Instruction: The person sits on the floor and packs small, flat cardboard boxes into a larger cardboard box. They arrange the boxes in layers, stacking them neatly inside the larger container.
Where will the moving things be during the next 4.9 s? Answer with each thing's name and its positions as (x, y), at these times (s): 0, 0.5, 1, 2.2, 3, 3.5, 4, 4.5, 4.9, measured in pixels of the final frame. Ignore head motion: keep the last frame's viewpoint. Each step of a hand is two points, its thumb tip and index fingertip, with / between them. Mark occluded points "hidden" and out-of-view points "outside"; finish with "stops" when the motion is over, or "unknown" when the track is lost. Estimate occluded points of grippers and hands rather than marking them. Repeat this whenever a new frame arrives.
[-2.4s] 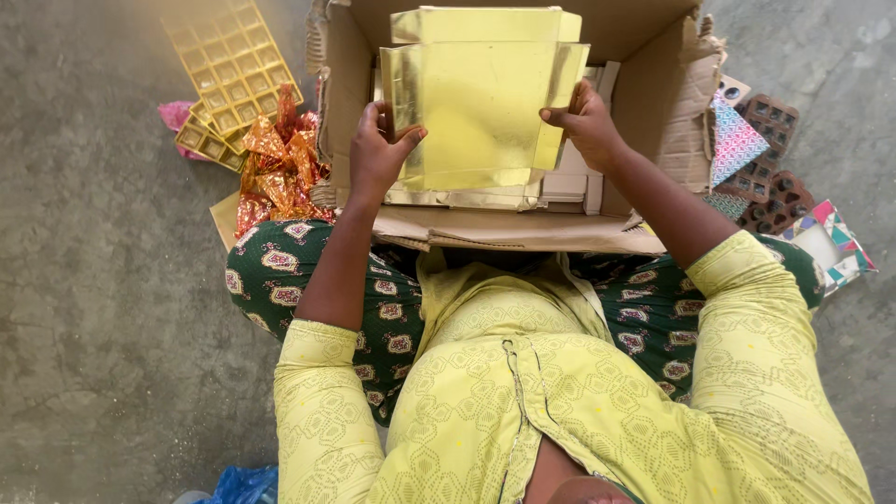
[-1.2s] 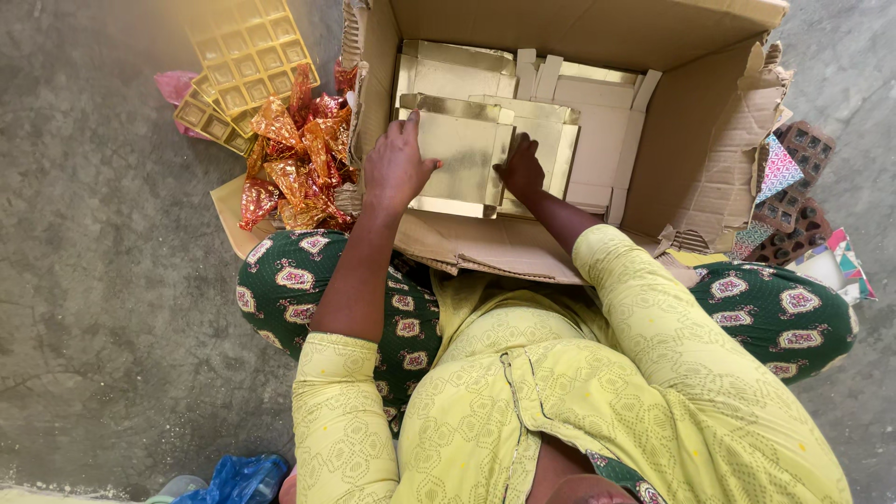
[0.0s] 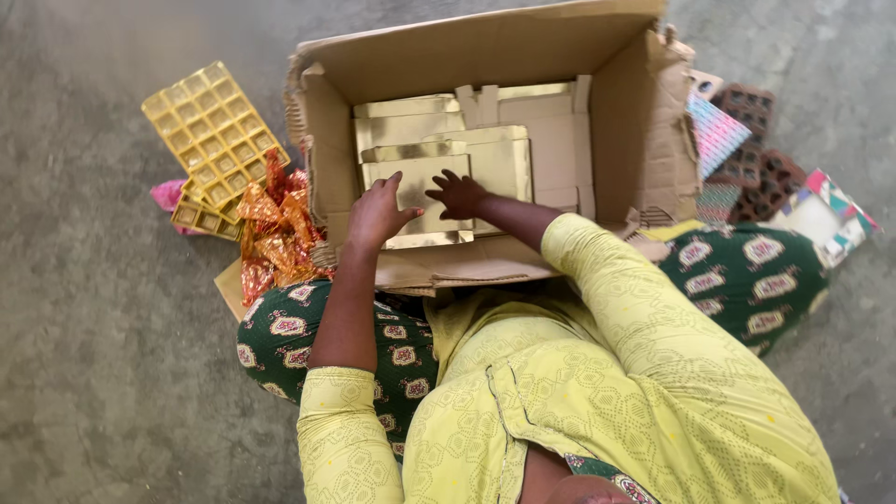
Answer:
multicoloured geometric-pattern window box: (825, 221) (825, 221) (825, 221) (802, 255) outside (504, 162) (508, 163) (532, 164) (524, 158)
left hand: (422, 215)/(397, 172) (535, 262)/(534, 224) (562, 278)/(565, 249) (566, 281)/(571, 250) (569, 251)/(568, 229) (498, 193)/(500, 174) (470, 174)/(468, 161) (498, 195)/(470, 150) (502, 213)/(520, 154)
right hand: (444, 219)/(427, 191) (698, 113)/(717, 79) (762, 252)/(785, 262) (754, 286)/(766, 300) outside (552, 227)/(549, 203) (566, 200)/(575, 157) (583, 177)/(592, 143) (573, 184)/(581, 151)

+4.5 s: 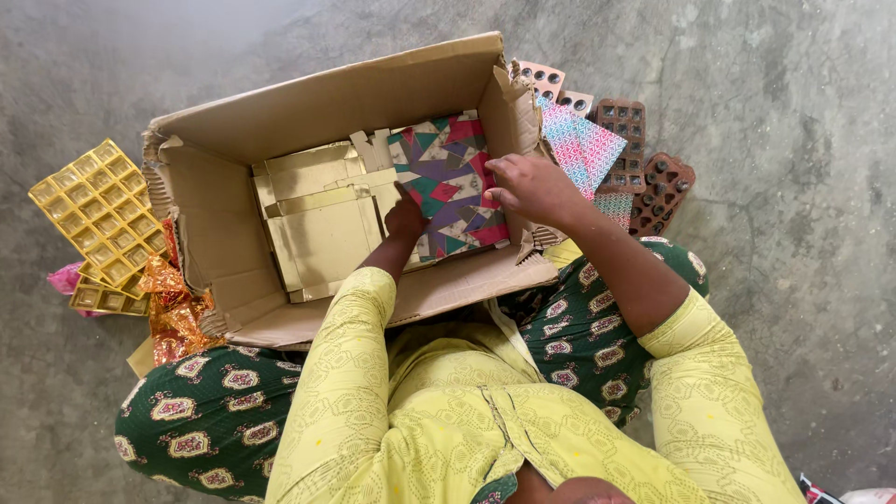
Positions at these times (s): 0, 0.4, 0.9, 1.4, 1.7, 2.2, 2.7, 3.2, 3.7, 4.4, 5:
multicoloured geometric-pattern window box: (448, 189) (448, 182) (447, 180) (461, 169) stops
bunch of pink-blue patterned and gold flat boxes: (608, 214) (608, 214) (608, 214) (608, 214) (608, 214) (608, 214) (604, 215) (602, 220) (599, 217) (771, 240) (604, 172)
left hand: (431, 221)/(396, 181) (438, 238)/(445, 179) (442, 228)/(445, 175) (512, 253)/(504, 219) (506, 267)/(500, 245) (504, 266)/(500, 252) (502, 264)/(493, 254) (507, 266)/(496, 256) (508, 265)/(496, 255) (516, 271)/(507, 255) (388, 186)/(439, 175)
right hand: (485, 196)/(490, 162) (479, 204)/(484, 171) (473, 206)/(476, 176) (607, 133)/(608, 131) (723, 224)/(747, 220) (583, 253)/(613, 248) (601, 234)/(606, 231) (570, 268)/(602, 244) (582, 264)/(581, 252) (762, 259)/(784, 247) (614, 196)/(608, 186)

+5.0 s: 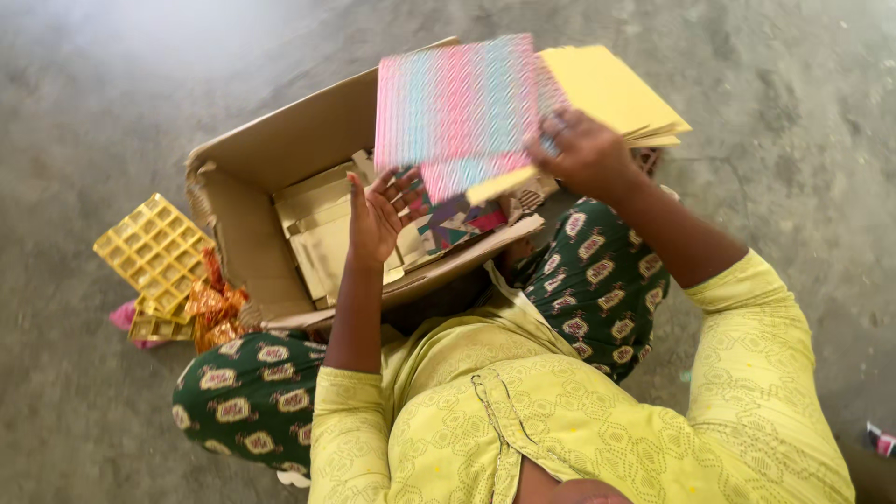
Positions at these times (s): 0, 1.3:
bunch of pink-blue patterned and gold flat boxes: (515, 118) (472, 153)
left hand: (359, 182)/(404, 172) (409, 202)/(400, 193)
right hand: (542, 146)/(533, 137) (519, 174)/(501, 140)

